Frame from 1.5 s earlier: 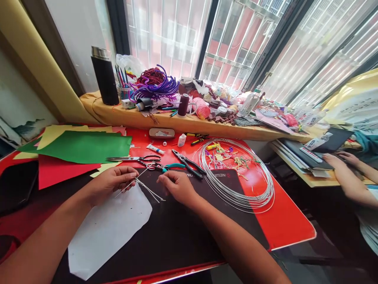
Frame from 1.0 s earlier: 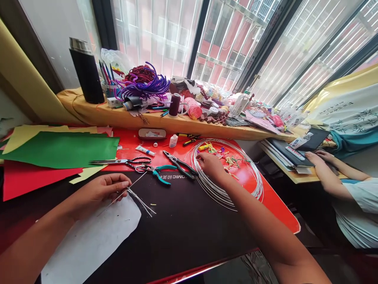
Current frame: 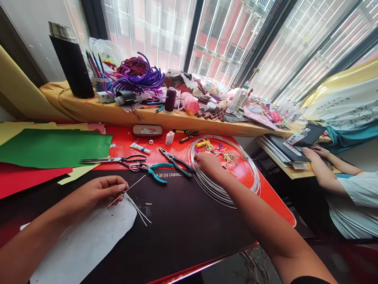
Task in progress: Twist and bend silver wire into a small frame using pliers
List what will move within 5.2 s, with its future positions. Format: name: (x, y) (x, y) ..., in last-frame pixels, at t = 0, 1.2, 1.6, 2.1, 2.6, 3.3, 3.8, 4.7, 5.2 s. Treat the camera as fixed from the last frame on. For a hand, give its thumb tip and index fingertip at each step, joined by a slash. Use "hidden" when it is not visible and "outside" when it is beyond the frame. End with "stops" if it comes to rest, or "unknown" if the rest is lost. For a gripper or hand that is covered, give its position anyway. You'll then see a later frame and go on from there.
bundle of short silver wires: (126, 195) (101, 169) (109, 175) (124, 178) (124, 179) (124, 181) (118, 179) (122, 180) (119, 179)
left hand: (128, 185)/(126, 190) (105, 170)/(103, 168) (110, 175)/(114, 177) (126, 177)/(129, 174) (128, 179)/(128, 176) (128, 181)/(128, 180) (121, 177)/(123, 175) (122, 178)/(125, 177) (119, 176)/(121, 172)
right hand: (197, 161)/(196, 162) (141, 168)/(141, 172) (121, 175)/(128, 179) (123, 178)/(128, 181) (124, 180)/(125, 180) (122, 184)/(123, 178) (123, 184)/(127, 185) (125, 183)/(125, 185) (128, 180)/(127, 182)

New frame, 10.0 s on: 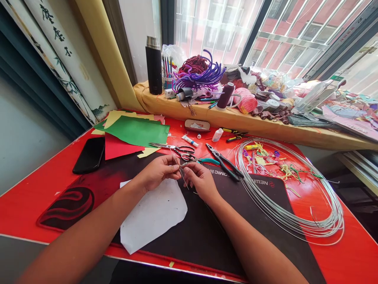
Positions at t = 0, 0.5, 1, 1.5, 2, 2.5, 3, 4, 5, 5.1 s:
bundle of short silver wires: (181, 167) (183, 167) (182, 167) (181, 166) (180, 166) (180, 166) (178, 168) (180, 166) (177, 161) (178, 162)
left hand: (183, 167)/(179, 166) (186, 169)/(181, 167) (183, 163)/(183, 166) (180, 161)/(179, 163) (180, 160)/(178, 161) (179, 157)/(178, 161) (179, 161)/(181, 162) (182, 166)/(181, 162) (178, 162)/(179, 157) (178, 162)/(179, 157)
right hand: (184, 168)/(183, 170) (185, 166)/(183, 169) (185, 166)/(183, 169) (183, 170)/(182, 171) (183, 169)/(182, 170) (182, 170)/(180, 172) (182, 172)/(179, 173) (183, 170)/(181, 172) (185, 175)/(180, 172) (184, 178)/(179, 175)

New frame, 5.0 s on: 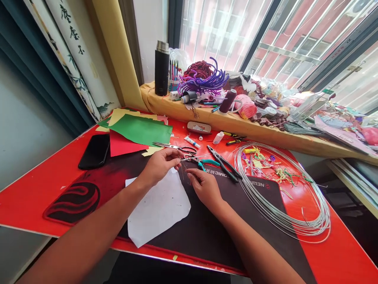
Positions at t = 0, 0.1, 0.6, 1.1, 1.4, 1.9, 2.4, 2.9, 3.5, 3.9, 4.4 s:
bundle of short silver wires: (182, 160) (183, 161) (185, 165) (191, 172) (192, 177) (194, 177) (187, 165) (186, 170) (194, 179) (191, 168) (184, 164)
left hand: (184, 161)/(184, 156) (184, 161)/(184, 157) (184, 165)/(187, 162) (193, 173)/(191, 167) (196, 178)/(191, 172) (198, 177)/(191, 171) (187, 164)/(186, 159) (188, 171)/(188, 167) (197, 178)/(192, 171) (194, 167)/(187, 161) (182, 161)/(184, 158)
right hand: (189, 175)/(184, 171) (188, 177)/(183, 174) (181, 181)/(179, 183) (195, 162)/(193, 165) (196, 163)/(194, 166) (188, 169)/(190, 174) (184, 174)/(181, 177) (188, 179)/(188, 183) (196, 168)/(197, 172) (190, 169)/(191, 174) (186, 173)/(183, 175)

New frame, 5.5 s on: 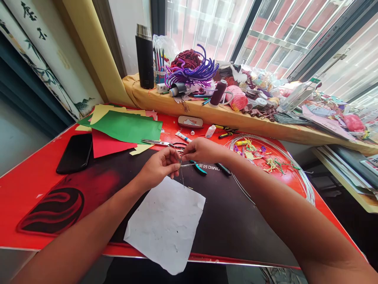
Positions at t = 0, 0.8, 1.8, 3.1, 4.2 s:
bundle of short silver wires: (181, 166) (181, 169) (178, 165) (177, 153) (178, 132)
left hand: (184, 165)/(179, 159) (184, 168)/(178, 163) (178, 165)/(178, 161) (174, 152)/(174, 148) (178, 130)/(173, 127)
right hand: (183, 159)/(185, 162) (180, 168)/(183, 170) (185, 164)/(187, 169) (182, 161)/(179, 163) (180, 135)/(177, 141)

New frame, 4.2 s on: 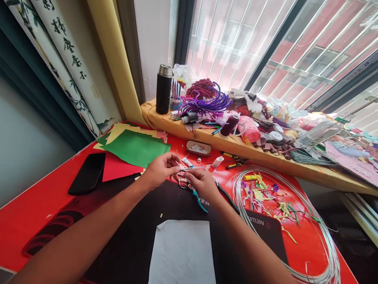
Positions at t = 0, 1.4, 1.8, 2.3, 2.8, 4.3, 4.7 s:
bundle of short silver wires: (183, 169) (188, 176) (185, 180) (188, 193) (187, 180) (183, 182) (185, 186)
left hand: (183, 169)/(180, 163) (189, 176)/(185, 171) (183, 178)/(187, 177) (186, 193)/(188, 189) (188, 180)/(185, 175) (180, 180)/(183, 180) (184, 185)/(187, 183)
right hand: (184, 173)/(182, 176) (186, 182)/(183, 185) (188, 189)/(185, 191) (192, 187)/(191, 191) (186, 185)/(181, 189) (186, 190)/(182, 189) (190, 188)/(191, 193)

